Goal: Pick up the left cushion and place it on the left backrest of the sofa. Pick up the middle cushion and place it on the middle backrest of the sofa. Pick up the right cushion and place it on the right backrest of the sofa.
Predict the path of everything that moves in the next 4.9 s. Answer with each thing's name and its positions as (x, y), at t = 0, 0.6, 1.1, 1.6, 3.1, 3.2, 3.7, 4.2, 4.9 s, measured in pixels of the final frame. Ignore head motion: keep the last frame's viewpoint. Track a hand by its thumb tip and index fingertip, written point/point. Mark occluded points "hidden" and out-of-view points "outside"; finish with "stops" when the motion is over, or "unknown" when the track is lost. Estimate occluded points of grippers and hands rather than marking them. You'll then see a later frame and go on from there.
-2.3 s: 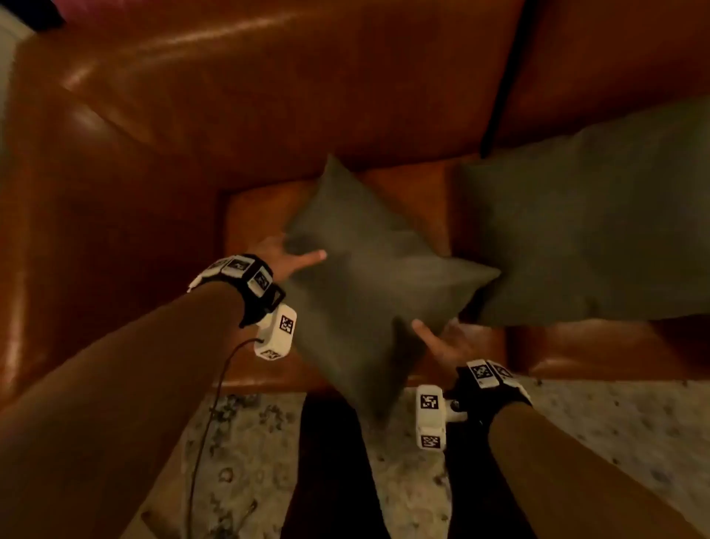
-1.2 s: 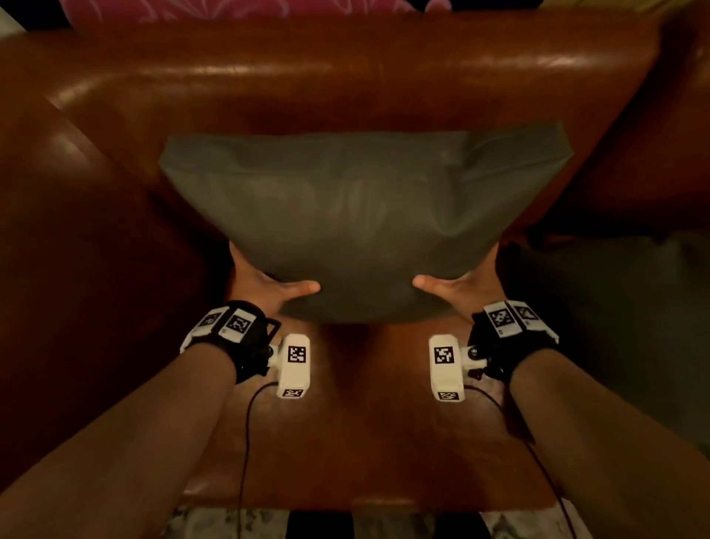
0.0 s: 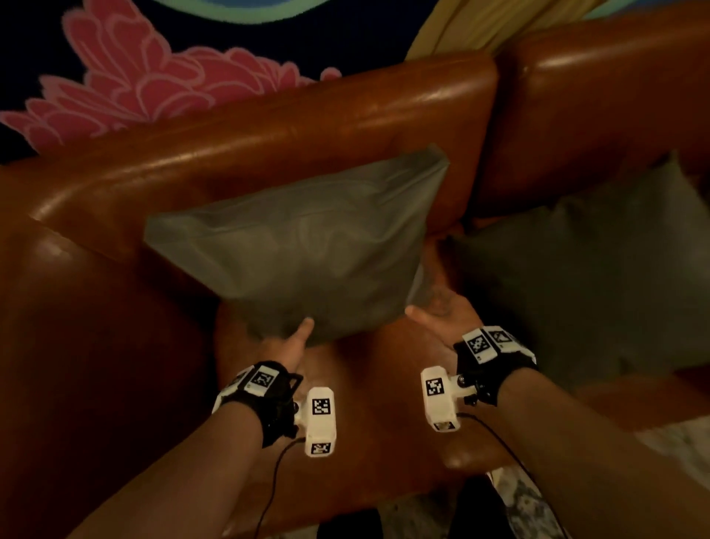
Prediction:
gray-green square cushion: (593, 278) (593, 278) (578, 271) (573, 262) (534, 191) (535, 195) (541, 189) (548, 190) (571, 190)
left hand: (314, 316)/(297, 331) (553, 297)/(503, 293) (600, 255)/(502, 243) (602, 249)/(503, 225) (540, 230)/(459, 209) (538, 231)/(459, 213) (546, 233)/(472, 223) (545, 232)/(495, 255) outside
right hand: (401, 310)/(423, 286) (657, 262)/(688, 232) (615, 260)/(661, 193) (616, 251)/(663, 184) (589, 222)/(627, 171) (592, 223)/(635, 174) (591, 223)/(598, 199) (614, 237)/(621, 209) outside

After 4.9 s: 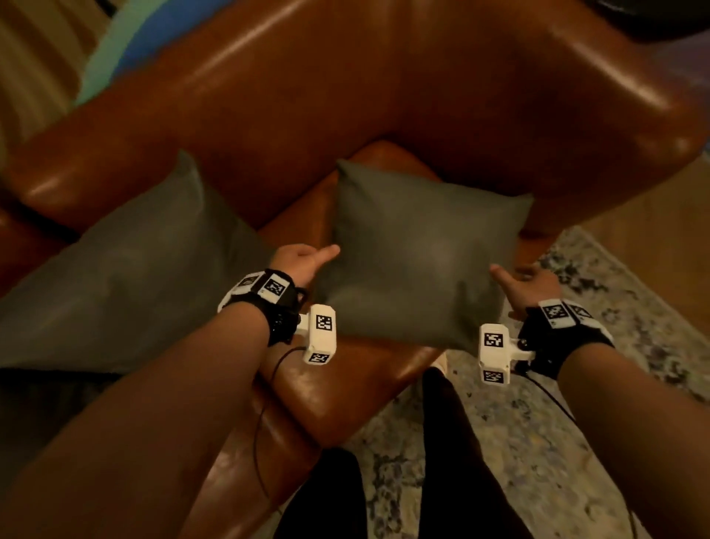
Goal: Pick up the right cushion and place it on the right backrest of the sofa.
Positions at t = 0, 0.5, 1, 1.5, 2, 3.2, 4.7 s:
gray-green square cushion: (419, 256) (432, 240) (425, 242) (379, 161) (328, 127) (327, 150) (336, 148)
left hand: (338, 246)/(328, 257) (399, 223)/(355, 225) (397, 224)/(348, 220) (352, 205)/(286, 190) (342, 197)/(268, 201) (322, 187)/(268, 202) (340, 163)/(297, 193)
right hand: (485, 265)/(511, 272) (466, 229)/(492, 238) (453, 228)/(476, 243) (426, 165)/(448, 121) (397, 147)/(395, 86) (366, 137)/(380, 114) (379, 131)/(390, 101)

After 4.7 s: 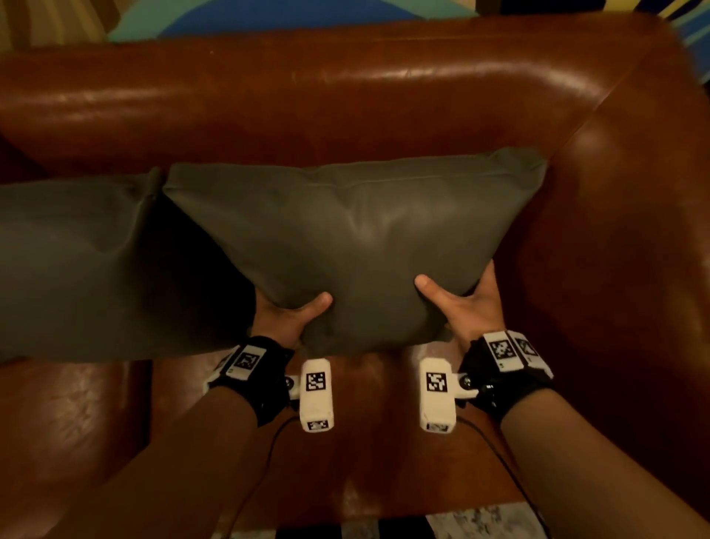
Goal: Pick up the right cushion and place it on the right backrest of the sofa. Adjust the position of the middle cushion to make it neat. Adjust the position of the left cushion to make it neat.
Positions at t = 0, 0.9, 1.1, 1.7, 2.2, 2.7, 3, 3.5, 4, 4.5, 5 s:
gray-green square cushion: (94, 267) (94, 267) (94, 267) (94, 267) (94, 267) (94, 267) (104, 263) (110, 260) (108, 262) (130, 250) (158, 264)
gray-green square cushion: (368, 247) (391, 236) (391, 230) (390, 226) (398, 244) stops
left hand: (338, 290)/(289, 270) (345, 283)/(306, 295) (342, 266)/(320, 286) (317, 228)/(310, 262) (269, 351)/(259, 344) (16, 395)/(13, 369) outside outside outside outside outside
right hand: (414, 279)/(459, 244) (470, 284)/(455, 295) (461, 272)/(446, 288) (462, 223)/(454, 276) (382, 372)/(379, 370) (153, 377)/(188, 368) (108, 328)/(188, 277) (57, 315)/(154, 268) (41, 319)/(159, 265) (102, 315)/(152, 300) outside

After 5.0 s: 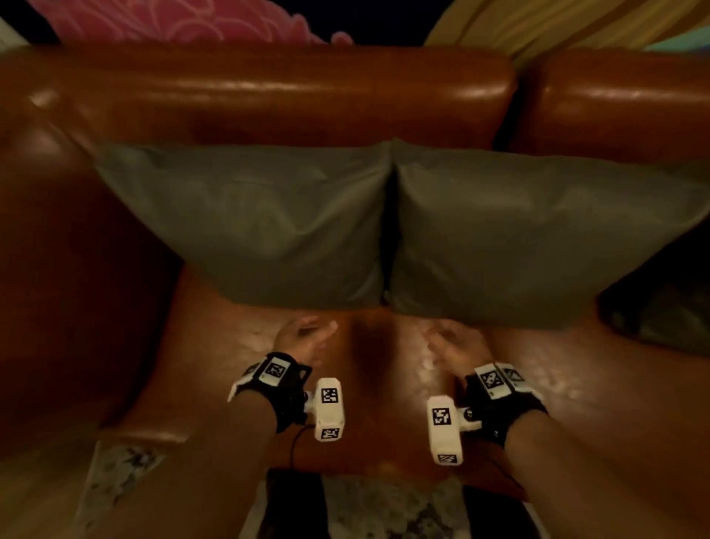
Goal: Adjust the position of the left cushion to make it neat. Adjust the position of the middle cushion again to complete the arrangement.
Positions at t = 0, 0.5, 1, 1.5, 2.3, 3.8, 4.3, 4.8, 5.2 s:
gray-green square cushion: (277, 222) (294, 216) (248, 206) (222, 205) (216, 182) (237, 202) (222, 207) (228, 211) (230, 220)
left hand: (339, 324)/(325, 320) (227, 268)/(191, 225) (180, 258)/(145, 205) (161, 256)/(105, 215) (193, 242)/(139, 143) (133, 196)/(188, 233) (150, 224)/(122, 204) (161, 226)/(126, 204) (264, 301)/(268, 311)
right hand: (422, 331)/(429, 326) (322, 274)/(385, 234) (247, 271)/(307, 241) (230, 261)/(305, 220) (200, 242)/(194, 147) (250, 215)/(290, 242) (211, 239)/(307, 211) (223, 248)/(303, 209) (331, 311)/(345, 306)

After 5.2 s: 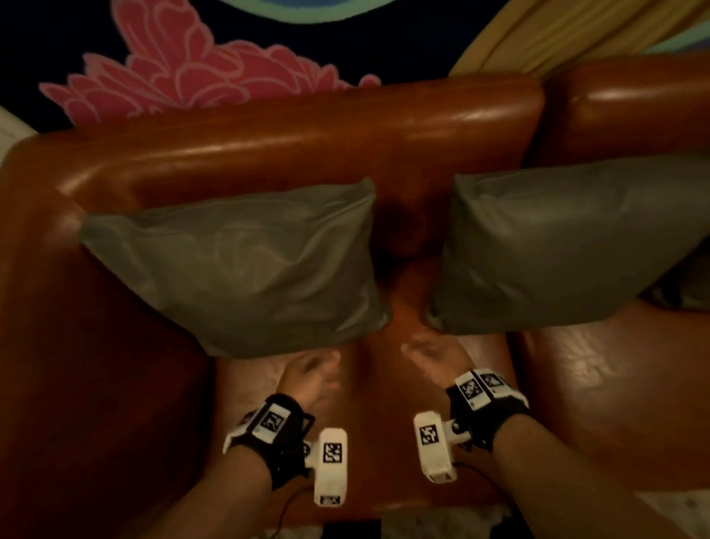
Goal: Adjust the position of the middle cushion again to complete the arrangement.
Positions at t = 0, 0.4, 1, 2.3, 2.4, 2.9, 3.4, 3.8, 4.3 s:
gray-green square cushion: (560, 242) (560, 242) (523, 237) (530, 237) (524, 237) (516, 240) (515, 231) (517, 231) (522, 234)
left hand: (332, 352)/(335, 360) (494, 356)/(483, 351) (542, 284)/(465, 243) (531, 282)/(470, 235) (526, 283)/(461, 239) (522, 283)/(457, 251) (529, 242)/(480, 269) (539, 235)/(476, 267) (542, 251)/(509, 270)
right hand: (400, 347)/(407, 338) (604, 351)/(601, 348) (622, 271)/(660, 220) (623, 259)/(650, 224) (619, 255)/(637, 222) (616, 263)/(645, 231) (642, 234)/(615, 258) (642, 237)/(626, 246) (627, 248)/(627, 248)

